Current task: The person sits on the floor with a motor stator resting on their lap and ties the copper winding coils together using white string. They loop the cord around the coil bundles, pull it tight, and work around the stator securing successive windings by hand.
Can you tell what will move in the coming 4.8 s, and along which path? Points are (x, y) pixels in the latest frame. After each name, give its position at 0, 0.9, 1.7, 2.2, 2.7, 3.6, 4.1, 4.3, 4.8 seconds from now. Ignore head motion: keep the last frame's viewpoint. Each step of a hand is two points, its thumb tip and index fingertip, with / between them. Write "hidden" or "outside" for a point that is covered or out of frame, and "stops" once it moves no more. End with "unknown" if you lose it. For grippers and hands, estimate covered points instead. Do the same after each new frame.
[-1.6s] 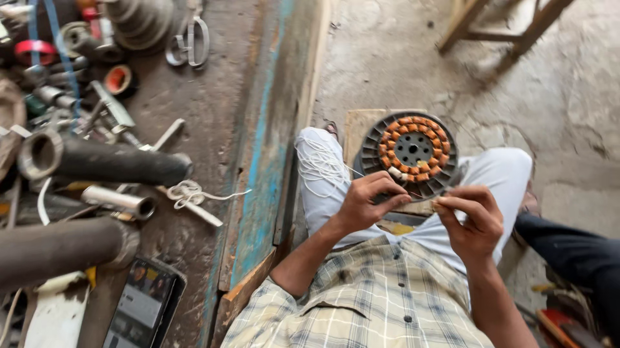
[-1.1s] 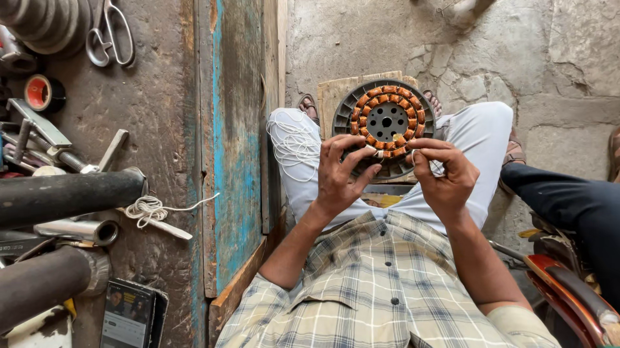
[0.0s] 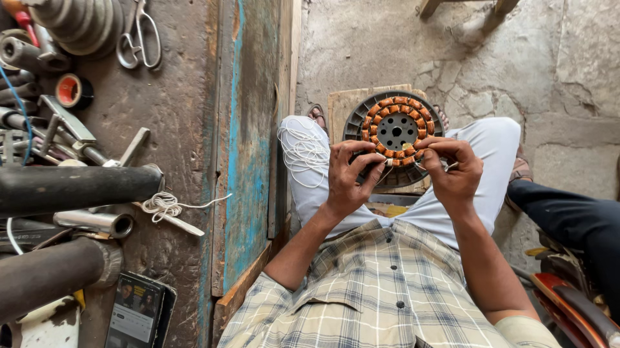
long white string: (389, 166) (387, 163) (388, 171) (390, 172) (383, 169) (384, 195) (409, 174) (409, 170) (415, 173)
left hand: (382, 166)/(380, 160) (378, 161)/(376, 156) (381, 170)/(379, 165) (384, 173)/(383, 166) (390, 186)/(389, 177) (407, 268)/(411, 265) (377, 205)/(391, 210) (378, 192)/(388, 199) (370, 192)/(378, 196)
right hand: (428, 148)/(433, 147) (413, 145)/(410, 137) (411, 154)/(408, 147) (407, 161)/(407, 151) (398, 161)/(401, 149) (392, 259)/(388, 231) (566, 168)/(555, 170) (537, 126)/(587, 116) (578, 115)/(590, 110)

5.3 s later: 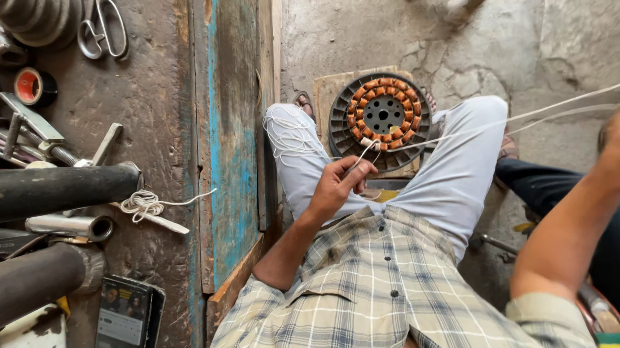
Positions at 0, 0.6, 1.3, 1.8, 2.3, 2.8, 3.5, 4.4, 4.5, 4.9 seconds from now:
long white string: (412, 146) (415, 146) (397, 143) (401, 144) (404, 145) (413, 148) (368, 150) (410, 146) (414, 146) (417, 140)
right hand: (542, 91)/(575, 60) (524, 91)/(539, 76) (412, 151)/(413, 118) (428, 133)/(431, 97) (450, 112)/(468, 73) (516, 95)/(535, 71) (413, 173)/(411, 151) (480, 119)/(496, 86) (441, 134)/(453, 94) (498, 119)/(509, 93)

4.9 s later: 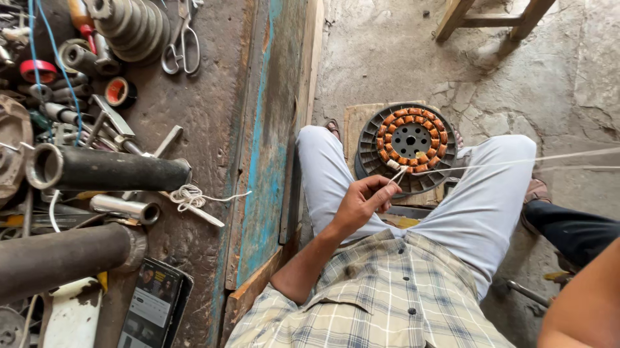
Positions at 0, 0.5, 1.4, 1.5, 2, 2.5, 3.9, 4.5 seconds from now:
long white string: (450, 169) (429, 181) (429, 164) (429, 161) (412, 151) (410, 147) (416, 150) (417, 152)
left hand: (394, 188)/(401, 190) (386, 188)/(398, 196) (392, 184)/(401, 163) (394, 185)/(402, 163) (399, 181)/(404, 174) (399, 179)/(400, 174) stops
right hand: (537, 156)/(549, 132) (408, 205)/(412, 190) (406, 185)/(411, 184) (407, 176)/(411, 175) (405, 165)/(411, 165) (395, 157)/(402, 157) (398, 158)/(403, 158) (401, 159)/(405, 160)

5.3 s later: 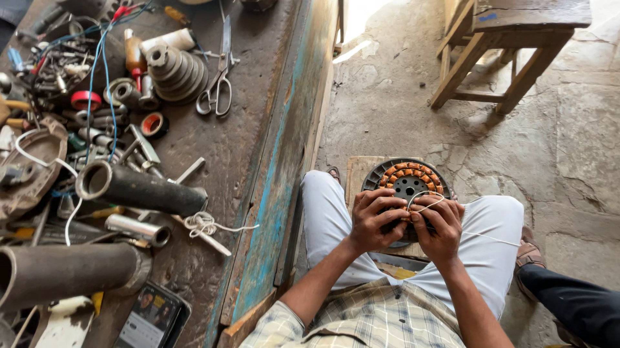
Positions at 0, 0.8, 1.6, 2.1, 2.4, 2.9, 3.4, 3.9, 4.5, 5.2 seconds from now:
long white string: (426, 197) (431, 201) (413, 213) (430, 230) (414, 243) (438, 245) (440, 244) (436, 251) (455, 250) (445, 255)
right hand: (408, 205)/(409, 200) (438, 217)/(441, 203) (418, 220)/(387, 172) (438, 230)/(442, 207) (410, 264)/(407, 254) (430, 234)/(412, 242) (429, 237)/(411, 244) (415, 247)/(403, 250) (407, 239)/(396, 244) (384, 254)/(388, 257)

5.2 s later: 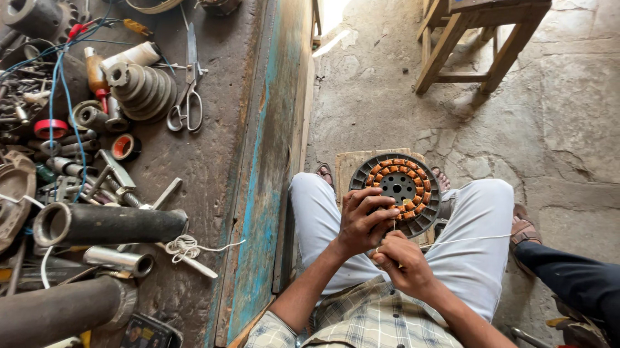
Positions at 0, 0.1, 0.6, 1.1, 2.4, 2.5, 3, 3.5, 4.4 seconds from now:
long white string: (428, 246) (429, 239) (424, 245) (418, 250) (393, 252) (401, 256) (437, 255) (396, 233) (399, 202)
left hand: (394, 221)/(396, 212) (395, 221)/(396, 211) (389, 225)/(387, 214) (388, 232)/(395, 225) (389, 223)/(391, 217) (388, 226)/(395, 222) (397, 266)/(399, 255) (359, 225)/(367, 232) (290, 190)/(284, 183)
right hand: (368, 252)/(372, 254) (374, 247)/(374, 249) (377, 265)/(378, 264) (364, 274)/(370, 271) (388, 292)/(391, 284) (399, 292)/(398, 283) (585, 247)/(564, 245) (432, 247)/(432, 237) (478, 211)/(484, 207)

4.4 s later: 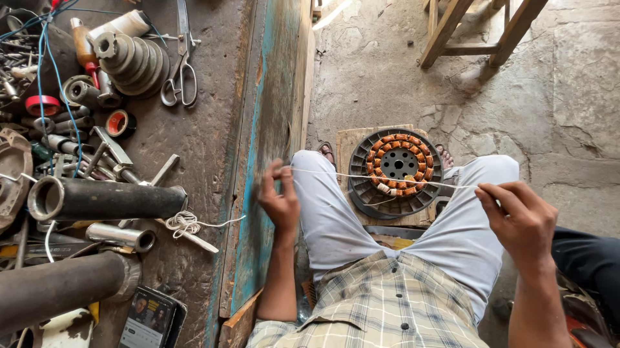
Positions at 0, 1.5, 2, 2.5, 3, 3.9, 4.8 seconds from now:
long white string: (397, 180) (375, 182) (405, 194) (396, 186) (388, 184) (367, 179) (390, 180)
left hand: (288, 169)/(282, 162) (395, 234)/(397, 215) (389, 231)/(387, 194) (327, 178)/(309, 160) (274, 168)/(283, 171) (397, 229)/(398, 212) (290, 158)/(297, 158)
right hand: (476, 188)/(483, 184) (400, 227)/(401, 218) (409, 225)/(412, 216) (442, 205)/(446, 197) (460, 195)/(466, 189) (403, 223)/(407, 214) (463, 193)/(468, 187)

